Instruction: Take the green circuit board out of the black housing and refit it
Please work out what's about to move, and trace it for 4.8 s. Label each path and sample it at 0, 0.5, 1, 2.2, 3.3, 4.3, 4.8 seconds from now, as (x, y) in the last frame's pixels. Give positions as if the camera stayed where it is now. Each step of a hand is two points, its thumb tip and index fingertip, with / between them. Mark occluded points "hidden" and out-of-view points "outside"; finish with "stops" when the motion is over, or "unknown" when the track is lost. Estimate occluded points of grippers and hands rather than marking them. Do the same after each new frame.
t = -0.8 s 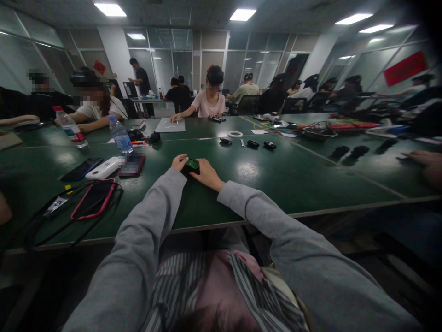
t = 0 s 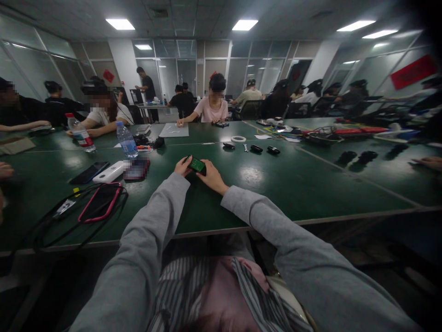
black housing: (197, 168) (199, 170) (201, 171) (205, 168) (206, 164) stops
left hand: (192, 157)/(192, 156) (193, 156)/(193, 153) (200, 162)/(197, 154) unknown
right hand: (197, 174)/(200, 161) (204, 161)/(202, 165) (205, 162)/(202, 163) (206, 163)/(205, 161) (206, 164)/(211, 160) (211, 160)/(214, 158) (206, 164)/(212, 158)

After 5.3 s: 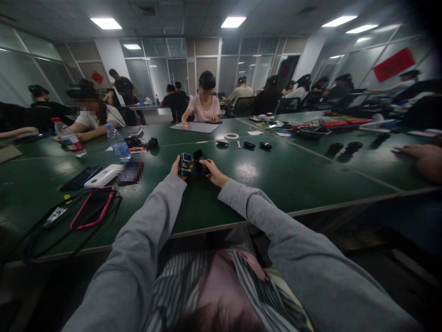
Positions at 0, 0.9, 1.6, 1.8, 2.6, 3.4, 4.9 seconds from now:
green circuit board: (186, 165) (187, 166) (184, 165) (182, 164) (182, 162) (186, 159) (216, 141)
black housing: (200, 162) (202, 168) (201, 172) (201, 172) stops
left hand: (179, 155)/(190, 157) (181, 154)/(193, 158) (180, 153)/(193, 155) (179, 153)/(192, 154) (176, 150)/(188, 151) (179, 147)/(190, 147) (196, 161)/(192, 151)
right hand: (201, 161)/(204, 159) (201, 166)/(201, 162) (202, 167)/(199, 162) (201, 167)/(197, 162) (201, 161)/(198, 156) (189, 174)/(188, 156) (218, 141)/(216, 140)

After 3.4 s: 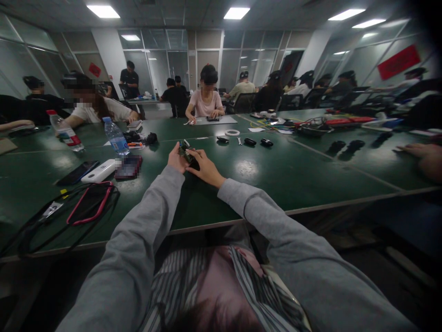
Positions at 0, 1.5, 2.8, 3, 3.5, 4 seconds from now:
green circuit board: (186, 154) (216, 136) (197, 157) stops
left hand: (179, 142)/(190, 142) (196, 157)/(192, 146) (188, 174)/(193, 160) (187, 173)/(191, 159) (185, 172)/(189, 157) (183, 167)/(186, 155)
right hand: (188, 170)/(188, 151) (218, 136)/(217, 136) (196, 161)/(197, 155) stops

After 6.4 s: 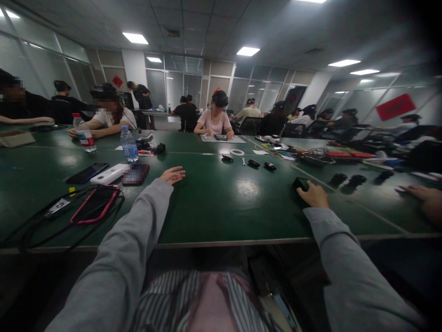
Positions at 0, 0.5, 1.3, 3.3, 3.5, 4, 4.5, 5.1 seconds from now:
green circuit board: (302, 185) (219, 173) (198, 178) (194, 178) (194, 177) (184, 173) (181, 170) (185, 170)
black housing: (299, 188) (218, 175) (202, 182) (202, 175) (206, 174) (206, 176) (203, 180) (202, 183)
left hand: (181, 176)/(182, 168) (196, 172)/(192, 166) (197, 169)/(196, 164) (192, 166)/(198, 170) (191, 166)/(196, 170) (179, 163)/(188, 167) (177, 159)/(186, 163) (178, 157)/(190, 160)
right hand: (298, 187)/(309, 182) (219, 180)/(223, 165) (204, 175)/(203, 175) unknown

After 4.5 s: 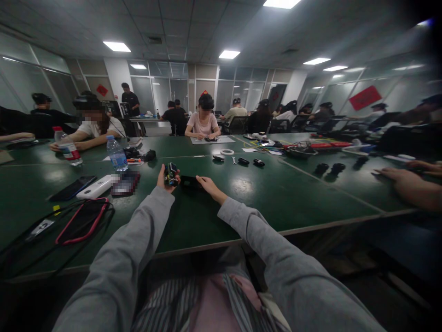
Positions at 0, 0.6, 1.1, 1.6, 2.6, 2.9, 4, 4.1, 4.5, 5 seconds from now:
green circuit board: (171, 175) (174, 174) (181, 171) (194, 165) (190, 174) (197, 178) (296, 177) (294, 179) (262, 165) (188, 178)
black housing: (191, 184) (190, 186) (190, 186) (190, 186) (190, 186) (193, 186) (292, 181) (291, 182) (259, 166) (187, 182)
right hand: (197, 177)/(196, 183) (204, 171)/(203, 167) (187, 182)/(182, 163) (191, 173)/(196, 161) (190, 176)/(191, 168) (196, 182)/(196, 173) (294, 176)/(300, 174) (292, 179)/(301, 176) (261, 170)/(267, 162) (187, 187)/(188, 173)

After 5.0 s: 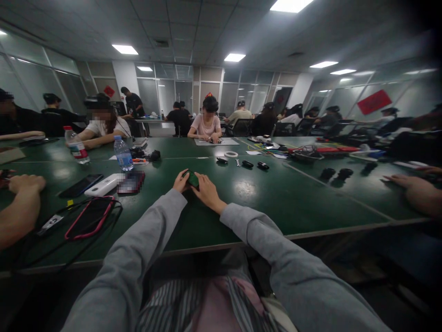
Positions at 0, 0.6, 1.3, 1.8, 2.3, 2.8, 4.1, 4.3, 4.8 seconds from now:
green circuit board: (193, 179) (195, 181) (192, 183) (186, 180) (177, 178) (178, 177) (189, 170) (192, 169) (194, 170)
black housing: (193, 183) (198, 185) (198, 180) (208, 176) (203, 181) (198, 184) (197, 188) stops
left hand: (190, 173)/(189, 169) (192, 172)/(191, 166) (191, 171)/(199, 175) (182, 170)/(189, 172) (170, 168)/(180, 169) (173, 167)/(184, 168) (182, 160)/(189, 158) (185, 159)/(190, 158) (192, 167)/(188, 160)
right hand: (192, 187)/(193, 174) (200, 177)/(198, 177) (196, 183)/(198, 176) (206, 175)/(212, 171) (205, 179)/(202, 179) (203, 183)/(198, 180) (187, 182)/(191, 166) (193, 176)/(195, 165) (202, 166)/(197, 170)

